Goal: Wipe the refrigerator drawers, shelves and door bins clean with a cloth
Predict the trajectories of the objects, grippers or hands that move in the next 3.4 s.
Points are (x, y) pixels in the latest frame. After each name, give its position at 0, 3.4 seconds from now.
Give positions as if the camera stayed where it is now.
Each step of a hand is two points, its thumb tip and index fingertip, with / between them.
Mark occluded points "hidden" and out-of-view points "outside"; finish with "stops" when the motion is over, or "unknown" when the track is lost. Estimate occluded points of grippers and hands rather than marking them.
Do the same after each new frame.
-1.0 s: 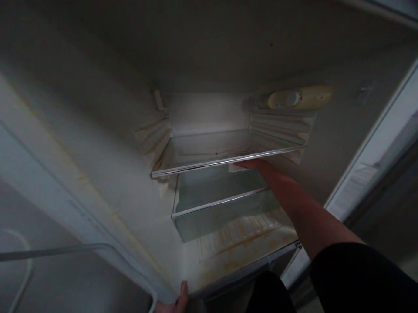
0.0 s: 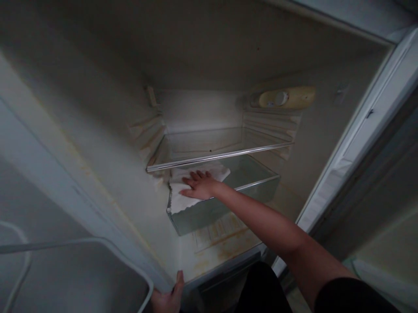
white cloth: (193, 186) (248, 174)
right hand: (178, 193)/(182, 180) (246, 177)/(246, 169)

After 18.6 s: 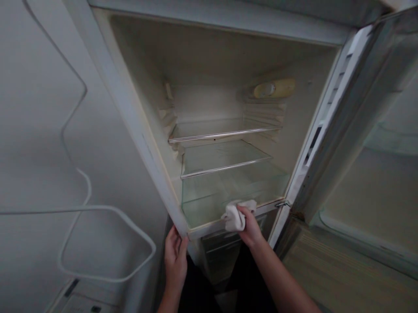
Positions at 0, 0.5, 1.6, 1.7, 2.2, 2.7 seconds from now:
white cloth: (237, 216) (247, 250) (209, 207) (208, 207) (219, 202) (228, 198)
clear greenish plastic drawer: (232, 193) (238, 212) (234, 220) (234, 219) (234, 217) (238, 214)
left hand: (185, 235)/(177, 225) (189, 249)/(187, 240) (198, 254)/(194, 247) (199, 252)/(194, 246) (202, 247)/(192, 241) (202, 248)/(193, 243)
right hand: (237, 204)/(236, 206) (248, 237)/(244, 238) unknown

